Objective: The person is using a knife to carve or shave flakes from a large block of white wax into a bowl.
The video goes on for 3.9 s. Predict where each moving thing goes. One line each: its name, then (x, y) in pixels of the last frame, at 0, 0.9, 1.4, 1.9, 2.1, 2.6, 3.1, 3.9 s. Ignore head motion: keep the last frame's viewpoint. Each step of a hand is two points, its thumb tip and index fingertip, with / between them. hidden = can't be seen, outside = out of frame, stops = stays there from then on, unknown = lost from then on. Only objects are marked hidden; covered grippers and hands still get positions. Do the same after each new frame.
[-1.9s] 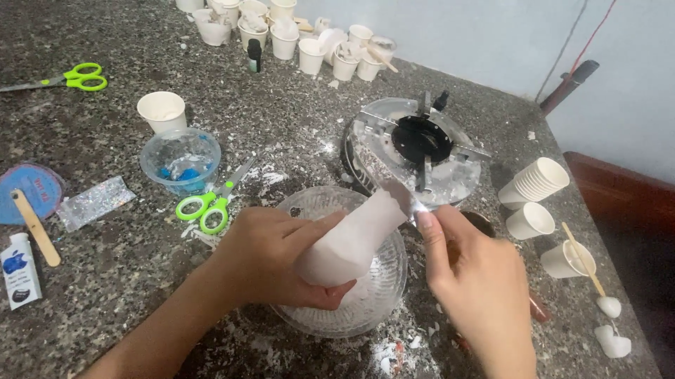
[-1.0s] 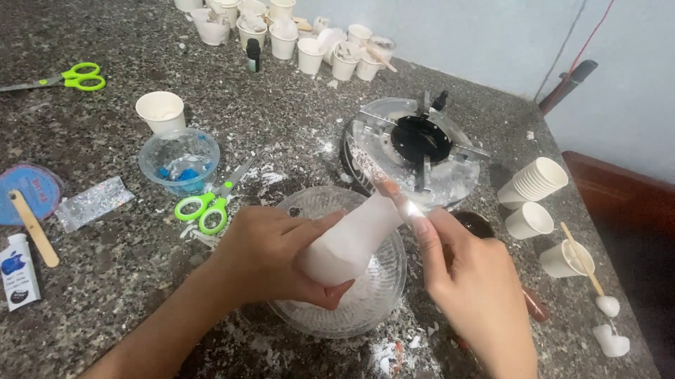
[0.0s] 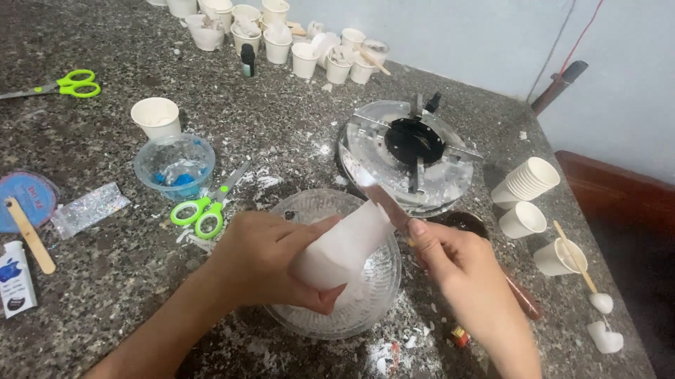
knife with yellow handle: (399, 218) (391, 216) (389, 216) stops
right hand: (410, 224)/(435, 270) (396, 228)/(427, 277) (393, 230)/(426, 277) (391, 230)/(424, 278) (390, 231)/(425, 279) (389, 232)/(419, 281) (388, 231)/(421, 279) (391, 231)/(425, 279)

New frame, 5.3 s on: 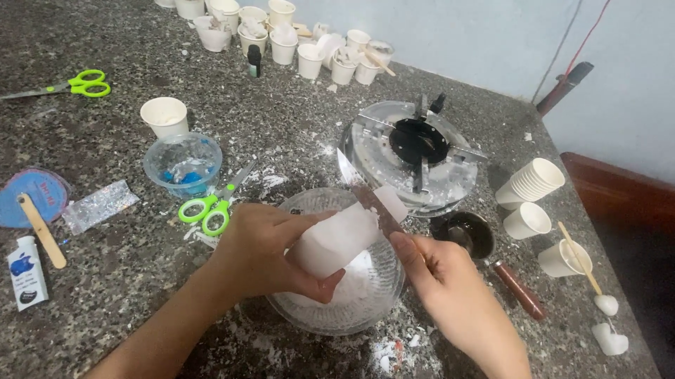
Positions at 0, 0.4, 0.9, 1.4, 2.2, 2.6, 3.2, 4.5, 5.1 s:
left hand: (334, 273)/(336, 217) (336, 274)/(335, 216) (335, 274)/(334, 217) (336, 273)/(334, 217) (335, 273)/(334, 216) (334, 274)/(334, 219) (334, 270)/(328, 215) (335, 268)/(331, 215) (335, 264)/(316, 214)
right hand: (391, 234)/(421, 279) (390, 235)/(422, 282) (389, 237)/(413, 285) (387, 239)/(412, 287) (387, 243)/(395, 286) (389, 245)/(395, 289) (379, 241)/(397, 290) (383, 238)/(405, 284) (395, 239)/(409, 268)

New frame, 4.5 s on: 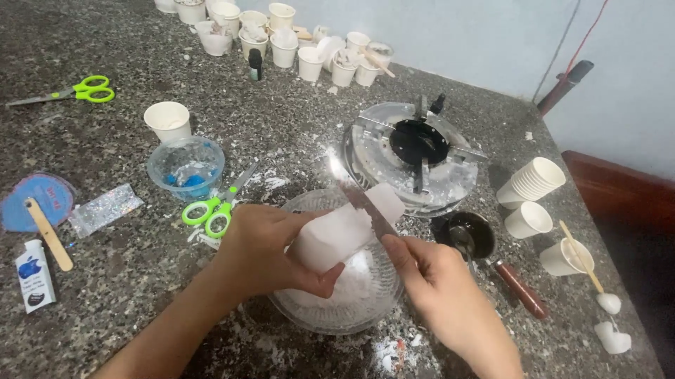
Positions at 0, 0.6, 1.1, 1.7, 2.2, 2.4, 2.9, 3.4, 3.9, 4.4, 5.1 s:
white wax block: (340, 233) (338, 225) (339, 223) (340, 227) (341, 237) (349, 242) (361, 238) (354, 237) (351, 237) (353, 241) (354, 242)
knife with yellow handle: (380, 223) (381, 221) (393, 209) (409, 195) (403, 203) (409, 206) (410, 202) (420, 208) (424, 211) (417, 212) (416, 217)
left hand: (337, 269)/(332, 216) (337, 264)/(317, 215) (340, 266)/(309, 225) (329, 256)/(312, 231) (327, 267)/(318, 222) (335, 276)/(335, 218) (347, 288)/(348, 220) (340, 281)/(346, 221) (339, 282)/(343, 223) (342, 286)/(347, 227) (342, 287)/(347, 227)
right hand: (383, 239)/(406, 284) (395, 239)/(410, 268) (416, 231)/(434, 249) (414, 214)/(436, 233) (407, 230)/(409, 258) (415, 225)/(419, 254) (422, 227)/(412, 229) (419, 226)/(427, 271) (424, 227)/(433, 272) (424, 233)/(392, 256) (414, 233)/(431, 280)

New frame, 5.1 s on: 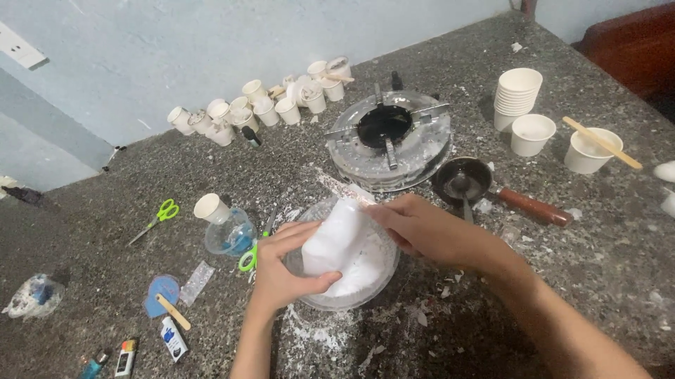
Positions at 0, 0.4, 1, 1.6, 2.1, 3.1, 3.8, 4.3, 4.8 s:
knife with yellow handle: (362, 198) (356, 210) (349, 217) (350, 218) (347, 220) (344, 232) (344, 236) (339, 231) (357, 207)
left hand: (339, 274)/(325, 228) (338, 272)/(323, 229) (337, 275)/(323, 228) (339, 275)/(323, 229) (338, 277)/(320, 228) (337, 278)/(320, 230) (334, 272)/(315, 229) (325, 257)/(312, 235) (308, 234)/(301, 235)
right hand: (367, 210)/(396, 240) (363, 215)/(391, 254) (354, 221)/(387, 260) (352, 225)/(385, 263) (355, 230)/(388, 267) (348, 233)/(378, 272) (348, 240)/(378, 282) (351, 234)/(368, 271) (377, 220)/(381, 212)

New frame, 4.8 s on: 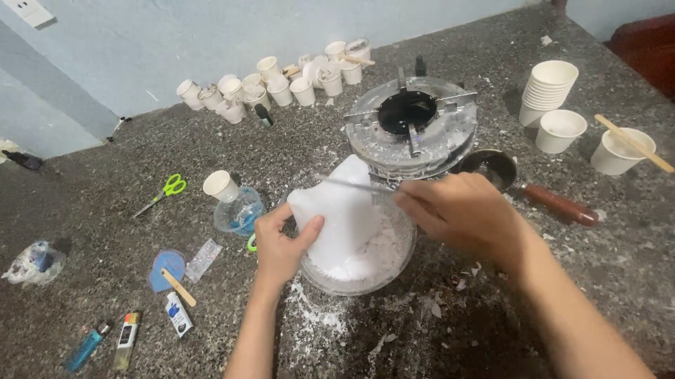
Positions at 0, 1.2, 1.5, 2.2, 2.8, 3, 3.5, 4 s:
knife with yellow handle: (380, 189) (339, 195) (353, 214) (347, 226) (349, 226) (350, 226) (349, 227) (334, 253)
left hand: (327, 214)/(318, 215) (332, 219)/(315, 211) (341, 232)/(329, 226) (345, 233)/(328, 228) (345, 232)/(330, 224) (348, 233)/(331, 227) (345, 238)/(327, 216) (151, 184)/(190, 137)
right hand: (401, 204)/(404, 196) (375, 204)/(350, 190) (377, 238)/(351, 206) (358, 245)/(386, 252) (354, 246)/(384, 238) (358, 246)/(385, 236) (371, 238)/(385, 246) (350, 268)/(364, 258)

